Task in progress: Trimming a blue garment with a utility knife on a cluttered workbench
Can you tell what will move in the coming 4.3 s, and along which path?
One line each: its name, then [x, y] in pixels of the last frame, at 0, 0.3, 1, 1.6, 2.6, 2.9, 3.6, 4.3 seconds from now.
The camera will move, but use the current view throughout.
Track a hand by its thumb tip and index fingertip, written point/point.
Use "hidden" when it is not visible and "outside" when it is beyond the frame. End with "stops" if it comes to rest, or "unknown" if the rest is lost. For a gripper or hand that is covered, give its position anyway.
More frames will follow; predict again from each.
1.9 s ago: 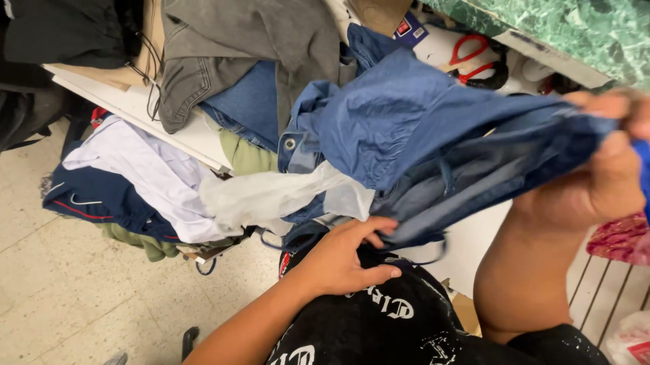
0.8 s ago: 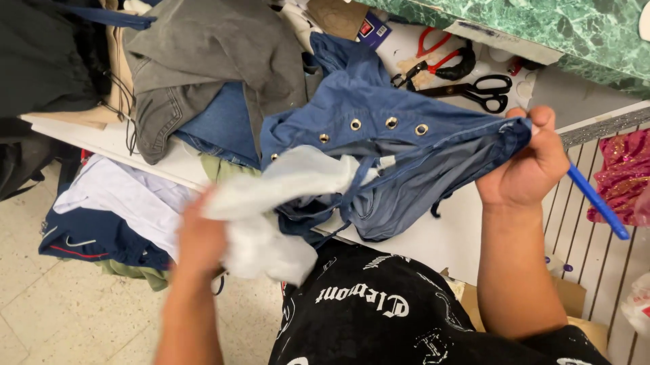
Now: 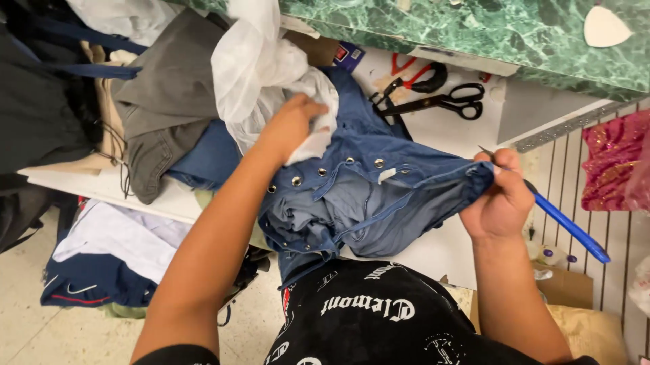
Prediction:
blue garment with metal eyelets: [361, 182] [358, 179] [385, 189] [326, 201] [333, 202] [341, 202] [308, 214] [324, 192]
blue utility knife: [554, 213] [554, 213] [618, 265] [405, 257] [459, 240] [477, 230] [568, 268] [485, 218]
sheer white cloth: [264, 81] [256, 70] [271, 113] stops
left hand: [324, 128]/[324, 107] [311, 84]/[321, 70] [215, 321]/[242, 307] [254, 163]/[261, 178] [242, 159]/[234, 141] [354, 215]/[357, 191] [42, 239]/[16, 263] [380, 217]/[370, 205]
right hand: [493, 175]/[500, 167] [493, 163]/[503, 159] [602, 100]/[599, 84] [330, 232]/[346, 211] [383, 210]/[399, 202] [388, 222]/[402, 202] [503, 264]/[518, 245] [426, 178]/[443, 165]

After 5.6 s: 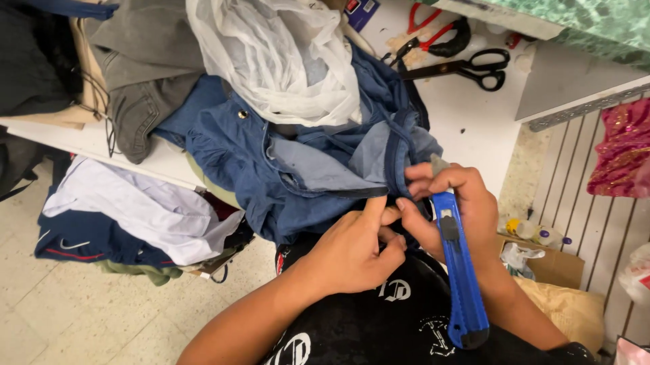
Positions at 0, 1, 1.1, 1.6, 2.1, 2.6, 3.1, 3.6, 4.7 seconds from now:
blue garment with metal eyelets: [320, 167] [316, 169] [316, 168] [322, 165] [322, 165] [321, 163] [334, 157] [329, 160] [346, 163]
blue utility knife: [458, 262] [469, 267] [469, 272] [545, 225] [526, 264] [523, 244] [500, 307] [492, 298] [549, 272]
left hand: [398, 244]/[392, 174] [391, 196]/[395, 189] [394, 202]/[395, 195] [389, 202]/[392, 203] [394, 214]/[394, 212] [396, 223]/[390, 230] [392, 209]/[392, 218] [398, 231]/[392, 239] [386, 209]/[388, 216]
right hand: [396, 201]/[433, 194] [389, 229]/[438, 195] [392, 223]/[437, 203] [431, 200]/[454, 198] [420, 199]/[447, 207] [418, 191]/[450, 183] [455, 260]/[432, 240] [432, 248]/[460, 242] [500, 222]/[509, 200]

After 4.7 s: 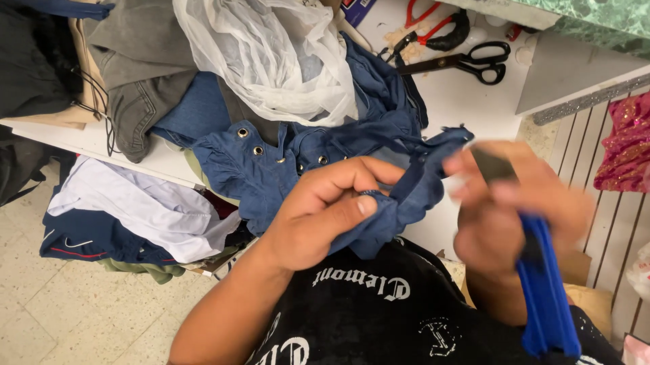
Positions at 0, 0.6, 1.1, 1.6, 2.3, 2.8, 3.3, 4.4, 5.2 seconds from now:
blue garment with metal eyelets: [335, 157] [328, 162] [326, 166] [317, 164] [316, 170] [320, 166] [323, 164] [326, 171] [338, 167]
blue utility knife: [538, 264] [480, 243] [477, 223] [506, 297] [488, 308] [476, 305] [479, 301] [489, 302] [509, 263]
left hand: [374, 203]/[379, 210] [368, 208]/[341, 214] [370, 228]/[371, 226] [357, 202]/[347, 219] [374, 244]/[362, 251] [374, 248]/[360, 256] [374, 261]/[362, 261] [354, 294]/[342, 295] [375, 253]/[344, 252]
right hand: [489, 214]/[498, 191] [412, 178]/[414, 164] [415, 167]/[410, 150] [423, 264]/[429, 236] [438, 263]/[474, 253] [429, 261]/[447, 257] [431, 260]/[459, 257] [459, 274]/[470, 277] [432, 235]/[460, 204]

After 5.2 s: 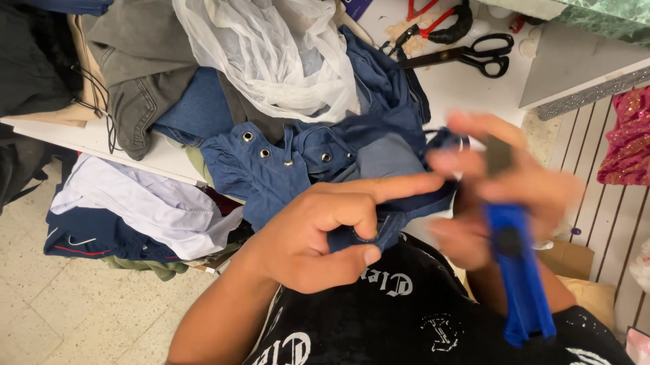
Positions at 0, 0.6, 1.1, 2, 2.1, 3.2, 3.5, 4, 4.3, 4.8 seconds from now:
blue garment with metal eyelets: [340, 157] [326, 174] [325, 176] [320, 170] [318, 170] [323, 166] [330, 163] [336, 163] [342, 160] [345, 169]
blue utility knife: [515, 253] [484, 269] [473, 288] [483, 266] [481, 264] [469, 295] [487, 304] [498, 306] [493, 302] [506, 314]
left hand: [379, 244]/[347, 243] [400, 274]/[384, 258] [378, 243]/[375, 240] [361, 227]/[350, 242] [361, 217]/[360, 234] [371, 235]/[373, 244] [383, 247]/[387, 255] [381, 259]/[383, 264] [381, 258]/[379, 265] [375, 301]/[371, 306]
right hand: [436, 226]/[465, 194] [408, 220]/[443, 215] [391, 243]/[417, 235] [384, 217]/[415, 206] [405, 223]/[420, 210] [424, 246]/[439, 243] [449, 259]/[476, 258] [456, 259]/[482, 258] [446, 259]/[480, 259] [463, 283]/[494, 282]

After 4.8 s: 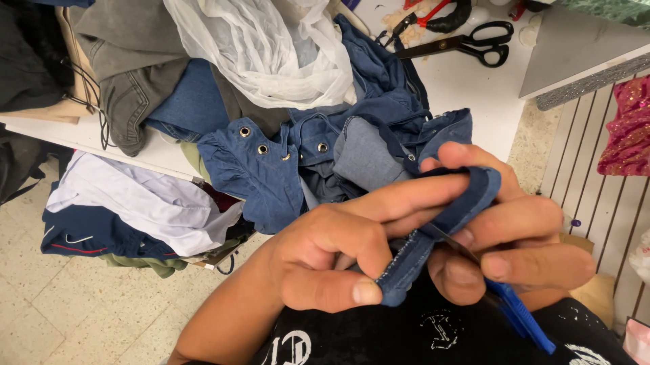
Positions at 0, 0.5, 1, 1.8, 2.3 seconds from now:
blue garment with metal eyelets: [340, 157] [339, 157] [354, 149] [337, 176] [334, 165]
blue utility knife: [508, 304] [502, 312] [495, 243] [482, 310] [510, 347]
left hand: [372, 293]/[368, 298] [370, 304]/[369, 309] [347, 226]/[342, 229] [384, 238]/[374, 247] [390, 223]/[391, 235]
right hand: [463, 273]/[495, 272] [452, 268]/[474, 274] [385, 208]/[412, 190] [395, 243]/[427, 250] [450, 322]/[420, 287]

